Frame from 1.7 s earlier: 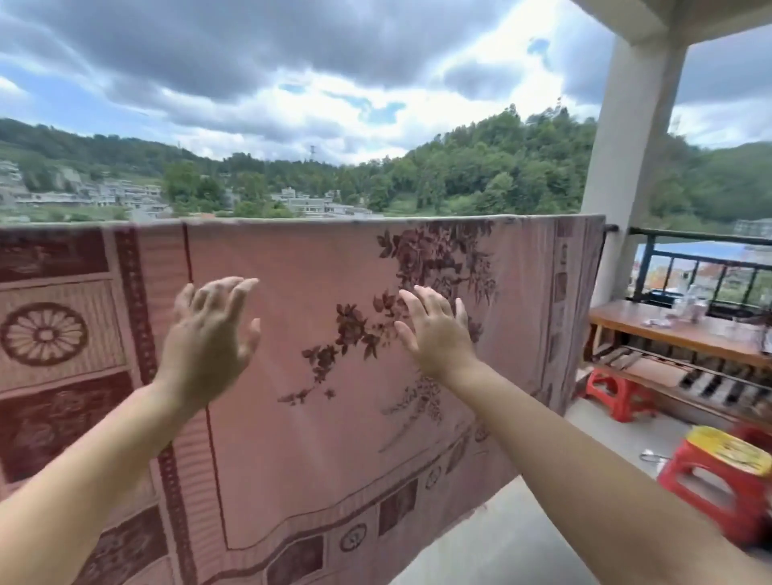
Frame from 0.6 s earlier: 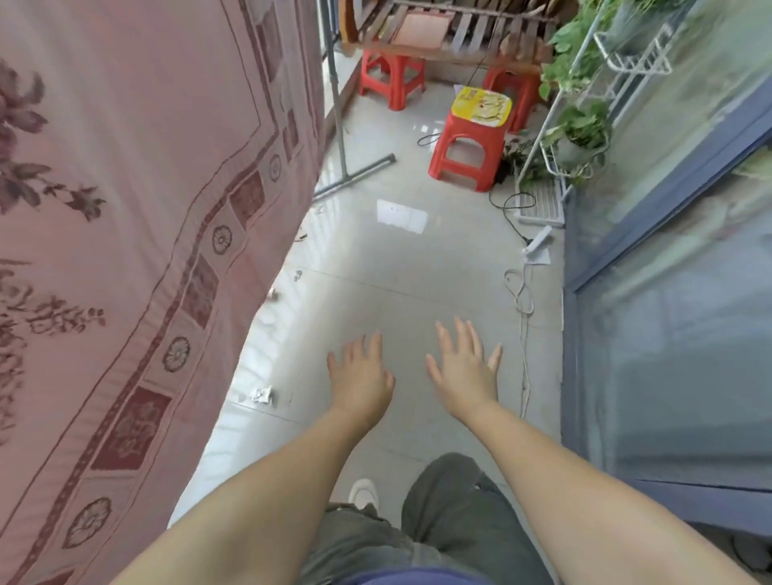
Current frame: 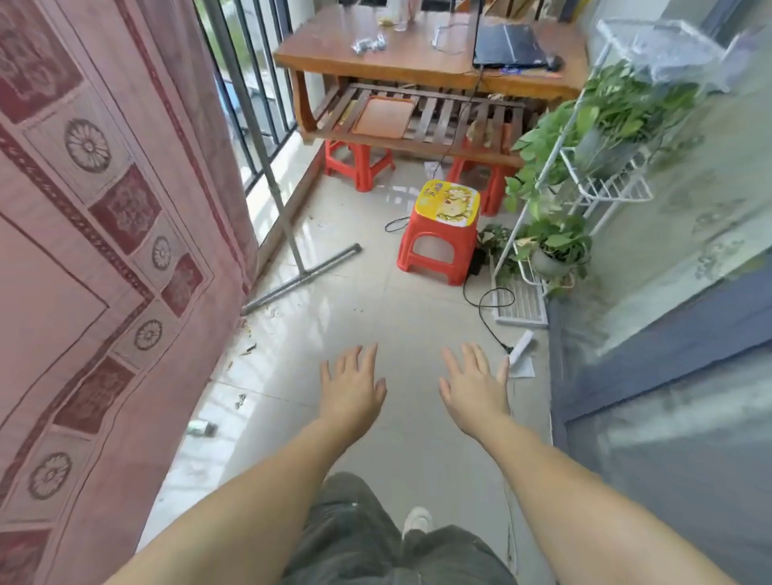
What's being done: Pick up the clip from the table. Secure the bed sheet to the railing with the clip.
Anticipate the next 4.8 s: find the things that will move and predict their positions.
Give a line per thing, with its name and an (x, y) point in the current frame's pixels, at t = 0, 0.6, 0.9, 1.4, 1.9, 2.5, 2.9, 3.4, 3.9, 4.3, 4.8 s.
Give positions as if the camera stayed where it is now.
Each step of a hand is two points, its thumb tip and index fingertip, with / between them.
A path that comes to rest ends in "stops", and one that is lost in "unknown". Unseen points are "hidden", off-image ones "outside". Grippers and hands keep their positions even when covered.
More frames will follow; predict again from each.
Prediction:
pink patterned bed sheet: (103, 302) (103, 302) (103, 302) (103, 302) (103, 302) (103, 302) (103, 302) (103, 302) (103, 302) outside outside
grey plastic clip: (358, 48) (358, 48) (358, 48) (358, 48) (358, 48) (357, 47) (340, 32) outside outside outside outside
grey plastic clip: (365, 42) (365, 42) (365, 42) (365, 42) (365, 42) (362, 45) (345, 11) outside outside outside outside
left hand: (379, 373)/(369, 338) (322, 166)/(318, 152) (330, 120)/(326, 110) (343, 70)/(338, 65) (355, 38)/(351, 39) (362, 49)/(352, 50) (342, 34)/(341, 34) outside outside outside outside
right hand: (444, 371)/(447, 342) (369, 172)/(374, 161) (373, 126)/(376, 118) (375, 70)/(377, 65) (377, 46)/(377, 44) (365, 46)/(365, 49) (346, 16)/(344, 18) outside outside outside outside

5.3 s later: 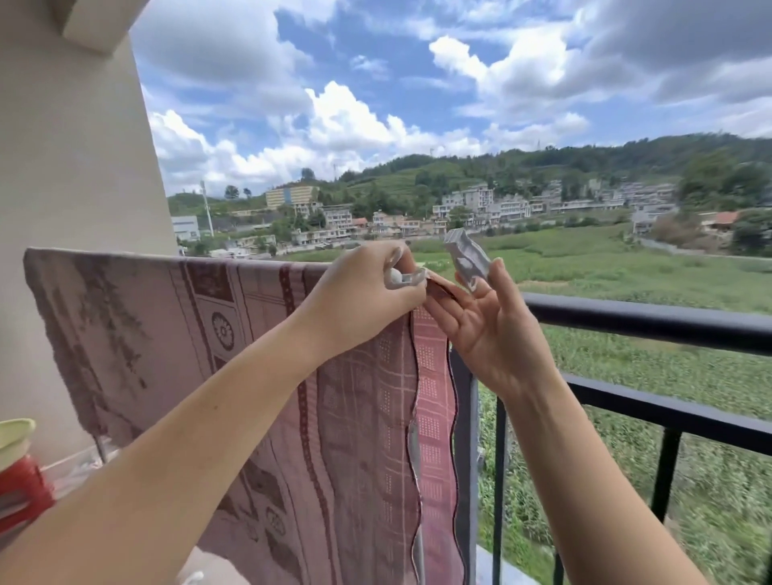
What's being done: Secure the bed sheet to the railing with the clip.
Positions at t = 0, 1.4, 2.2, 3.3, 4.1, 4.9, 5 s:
pink patterned bed sheet: (241, 404) (273, 416) (314, 403) (338, 434) (355, 439) hidden hidden
grey plastic clip: (403, 274) (415, 245) outside outside outside stops
grey plastic clip: (468, 257) (446, 293) hidden hidden hidden hidden hidden
left hand: (430, 279)/(414, 282) (439, 272)/(441, 270) outside outside outside unknown
right hand: (489, 256)/(443, 256) (443, 294)/(446, 288) outside outside outside unknown

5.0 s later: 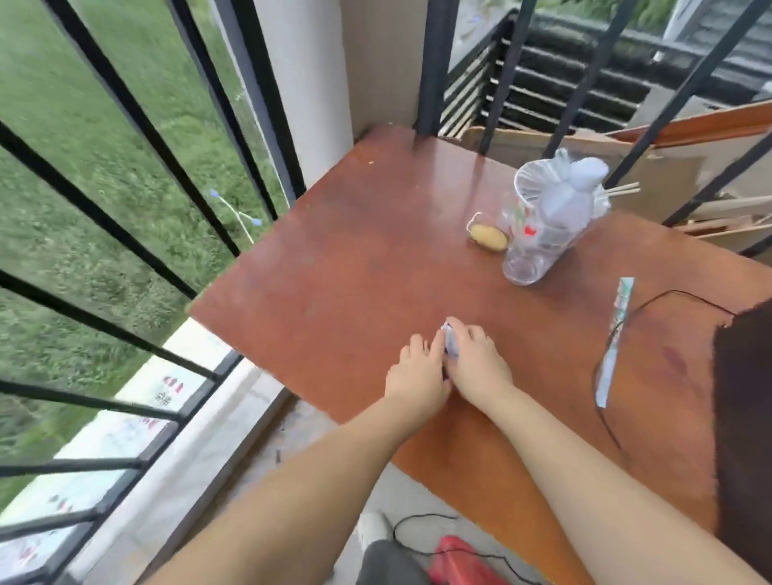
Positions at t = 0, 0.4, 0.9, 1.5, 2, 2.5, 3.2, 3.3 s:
grey plastic clip: (422, 367) (398, 379) outside hidden hidden hidden hidden hidden
grey plastic clip: (450, 339) (435, 352) outside hidden hidden hidden hidden hidden
left hand: (445, 374)/(438, 327) (391, 396)/(389, 384) outside unknown
right hand: (448, 349)/(448, 318) (433, 367)/(434, 331) outside unknown

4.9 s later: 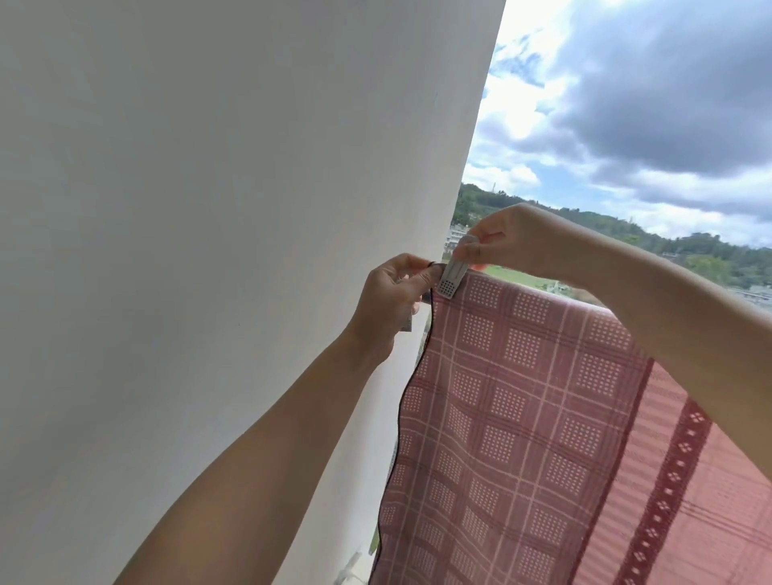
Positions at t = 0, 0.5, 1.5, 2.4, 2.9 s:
pink patterned bed sheet: (567, 440) (507, 479) (504, 523) outside outside
grey plastic clip: (407, 316) (357, 464) outside (348, 536) (363, 551)
grey plastic clip: (456, 269) (433, 292) hidden hidden hidden
left hand: (441, 266)/(439, 274) (326, 379)/(389, 405) (382, 553)/(381, 568) (378, 568)/(374, 563) (369, 567)/(372, 564)
right hand: (449, 251)/(456, 254) (348, 463)/(342, 425) outside (338, 521)/(351, 514) (357, 537)/(373, 531)

